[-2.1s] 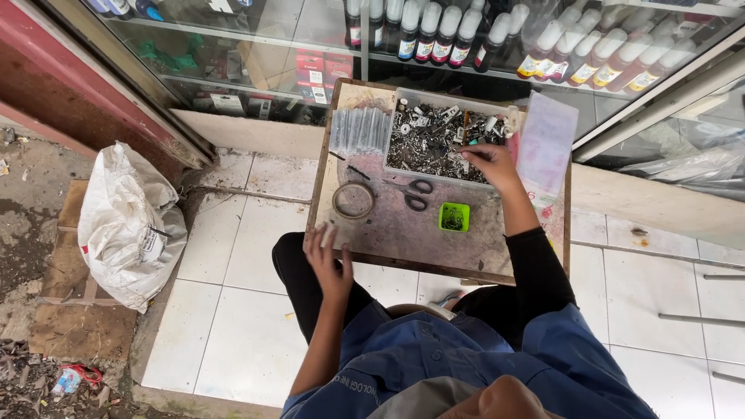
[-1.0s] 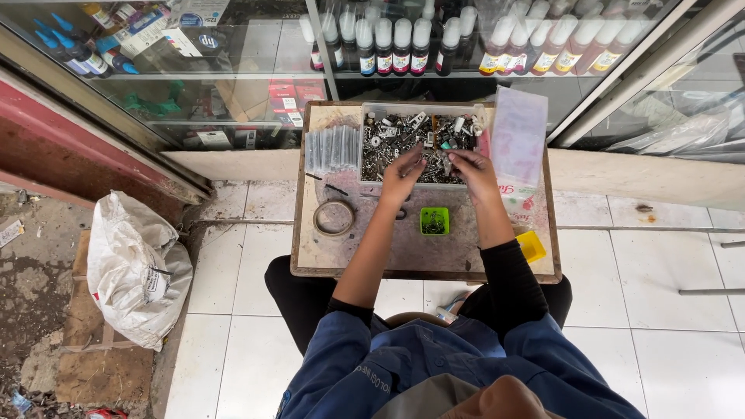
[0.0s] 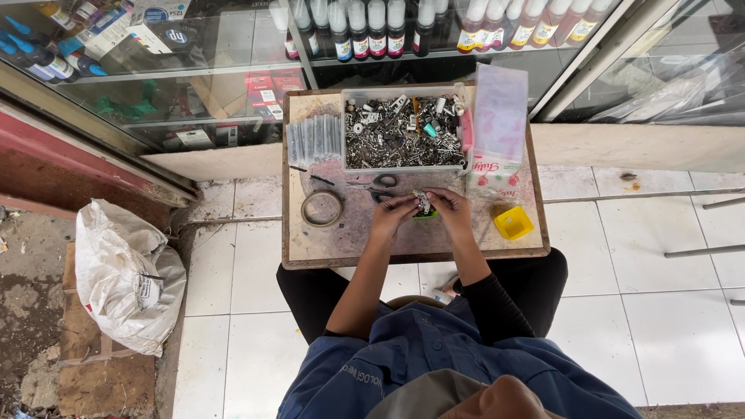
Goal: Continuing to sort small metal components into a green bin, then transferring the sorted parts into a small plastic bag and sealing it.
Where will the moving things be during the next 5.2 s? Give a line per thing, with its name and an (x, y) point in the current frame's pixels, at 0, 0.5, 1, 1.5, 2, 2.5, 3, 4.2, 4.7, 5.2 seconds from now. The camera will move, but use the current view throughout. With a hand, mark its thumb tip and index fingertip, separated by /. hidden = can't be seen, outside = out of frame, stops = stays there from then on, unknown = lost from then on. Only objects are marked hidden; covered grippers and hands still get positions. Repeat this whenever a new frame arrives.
small shiny metal component: (423, 201) (438, 188) (431, 199) (428, 200) (439, 195) (427, 200) (427, 202) (434, 207) (434, 212) (438, 203)
left hand: (420, 200)/(417, 195) (418, 198)/(416, 190) (430, 210)/(428, 200) (425, 208)/(423, 204) (421, 205)/(418, 194) (427, 206)/(424, 202) (428, 208)/(423, 204) (428, 209)/(434, 193) (424, 210)/(427, 205) (424, 212)/(425, 207)
right hand: (427, 190)/(425, 187) (439, 182)/(439, 177) (435, 191)/(434, 186) (434, 192)/(432, 187) (445, 189)/(444, 183) (435, 195)/(432, 190) (436, 197)/(432, 192) (438, 196)/(437, 194) (436, 200)/(434, 198) (443, 197)/(441, 194)

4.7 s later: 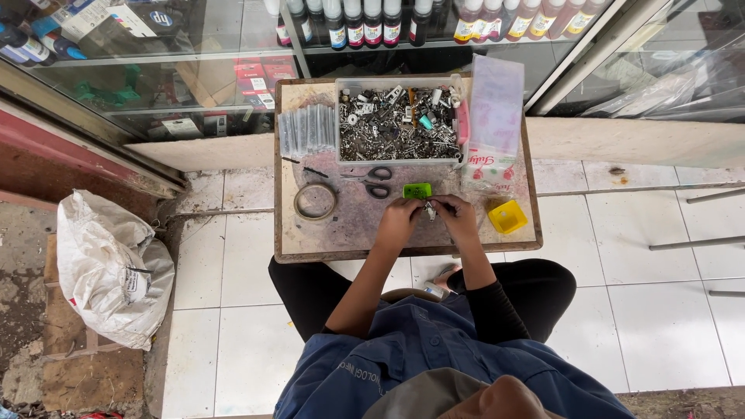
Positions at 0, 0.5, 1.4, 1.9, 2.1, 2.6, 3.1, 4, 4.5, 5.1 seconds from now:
small shiny metal component: (430, 209) (434, 201) (433, 195) (431, 197) (424, 195) (428, 198) (452, 183) hidden hidden hidden
left hand: (419, 208)/(423, 202) (420, 210)/(421, 204) (421, 197)/(420, 200) (434, 200)/(427, 195) (432, 199)/(426, 197) (426, 198)/(424, 199) (412, 196)/(412, 195) (387, 204)/(381, 185) (376, 203)/(372, 188) (422, 136)/(414, 124)
right hand: (432, 197)/(430, 195) (439, 194)/(438, 191) (443, 192)/(439, 187) (441, 196)/(458, 173) (436, 197)/(455, 176) (438, 195)/(450, 185) (462, 183)/(478, 175) (422, 134)/(424, 128) (424, 126)/(427, 115) (426, 123)/(428, 115)

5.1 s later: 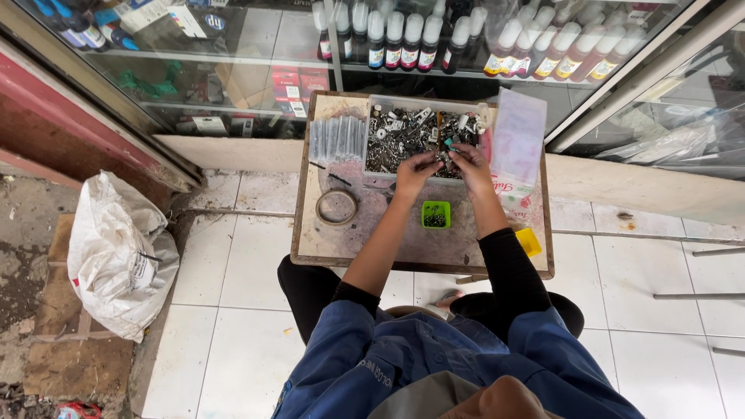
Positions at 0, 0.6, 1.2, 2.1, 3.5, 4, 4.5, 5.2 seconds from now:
left hand: (443, 161)/(436, 150) (428, 159)/(429, 157) (439, 199)/(437, 191) (398, 241)/(399, 237) (360, 233)/(360, 225) (362, 235)/(366, 225) stops
right hand: (449, 150)/(452, 143) (454, 148)/(458, 141) (450, 147)/(455, 141) (417, 166)/(416, 163) (505, 232)/(504, 224) (501, 220)/(497, 214) (491, 216)/(496, 212) (492, 216)/(495, 214)

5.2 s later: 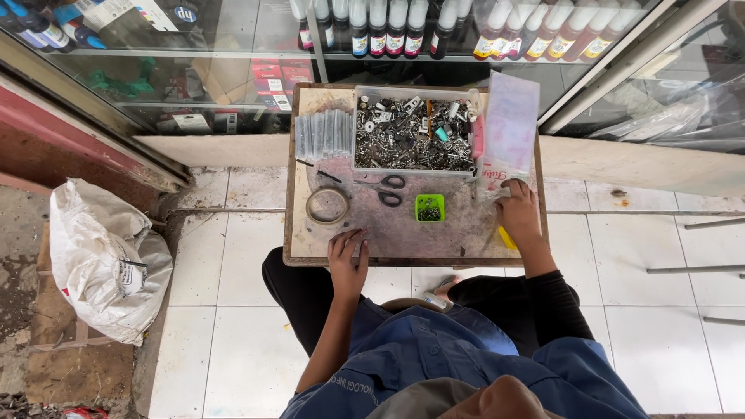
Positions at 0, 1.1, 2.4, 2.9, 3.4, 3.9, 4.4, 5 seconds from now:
small green plastic bin: (430, 208) (430, 208) (430, 208) (430, 208) (430, 208) (430, 208) (431, 201) (444, 212)
small clear plastic bag: hidden hidden (397, 219) (386, 233) (373, 213) (379, 216) (377, 211) (375, 209)
left hand: (363, 241)/(367, 230) (371, 244)/(376, 233) (423, 259)/(419, 264) (401, 233)/(395, 250) (375, 243)/(339, 238) (394, 247)/(403, 226) (397, 239)/(401, 221) (412, 234)/(413, 214)
right hand: (495, 205)/(498, 203) (496, 208)/(507, 208) (443, 171)/(443, 168) (402, 242)/(401, 231) (403, 240)/(402, 239) (406, 240)/(404, 237) (423, 215)/(438, 178) (434, 224)/(451, 196)

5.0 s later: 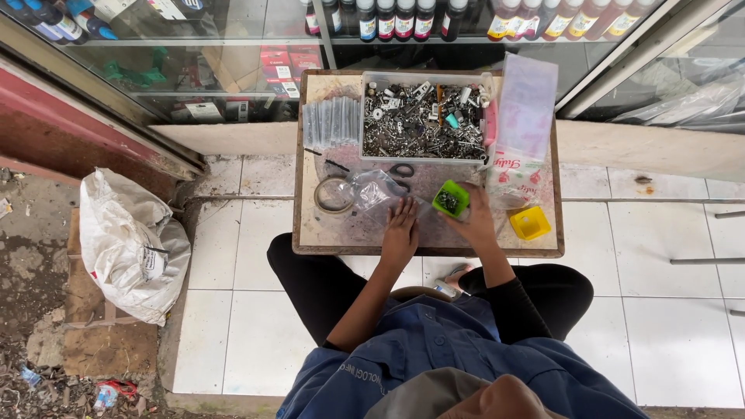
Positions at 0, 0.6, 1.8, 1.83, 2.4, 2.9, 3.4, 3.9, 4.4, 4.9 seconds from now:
small green plastic bin: (451, 199) (431, 238) (431, 216) (430, 219) (422, 208) (438, 184) (460, 157) (457, 164) stops
small clear plastic bag: (380, 194) (392, 197) (397, 199) (397, 199) (397, 199) (406, 183) (432, 178) stops
left hand: (417, 220)/(419, 200) (422, 220)/(424, 197) (412, 215)/(416, 196) (411, 214)/(415, 195) (406, 206)/(412, 190) (415, 185)/(418, 174) (433, 165)/(435, 153) (432, 160)/(433, 152) (434, 163)/(435, 154) (436, 166)/(438, 160)
right hand: (440, 211)/(458, 182) (429, 256)/(426, 220) (427, 237)/(423, 194) (426, 236)/(422, 194) (420, 227)/(410, 186) (445, 204)/(429, 170) (466, 180)/(451, 145) (466, 185)/(448, 154) (471, 183)/(447, 151) (469, 184)/(445, 148)

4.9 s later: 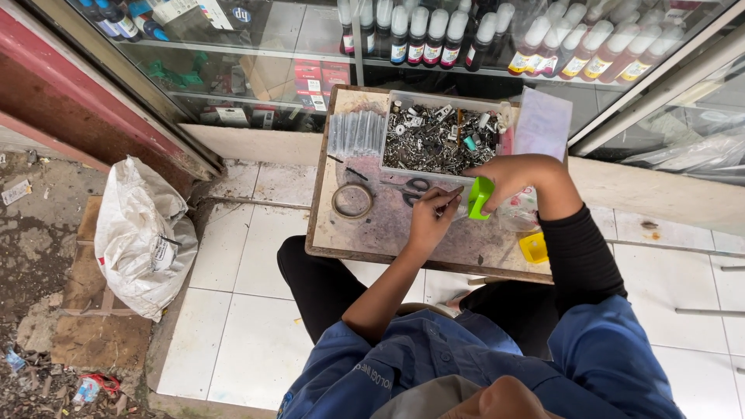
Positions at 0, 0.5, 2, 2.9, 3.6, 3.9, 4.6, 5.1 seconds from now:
small green plastic bin: (480, 198) (481, 198) (474, 221) stops
small clear plastic bag: (452, 209) (451, 210) (437, 218) (431, 221) (426, 218) (423, 223) (422, 228) (422, 229)
left hand: (456, 195)/(459, 190) (457, 200)/(459, 189) (424, 232)/(425, 222) (419, 236)/(423, 230) (415, 237)/(419, 235) (412, 238)/(415, 238) stops
right hand: (487, 214)/(465, 180) (485, 226)/(466, 184) (473, 253)/(470, 248) (482, 184)/(479, 182) (461, 183)/(459, 180) (459, 179)/(461, 178) (466, 187)/(457, 179) (469, 184)/(458, 168)

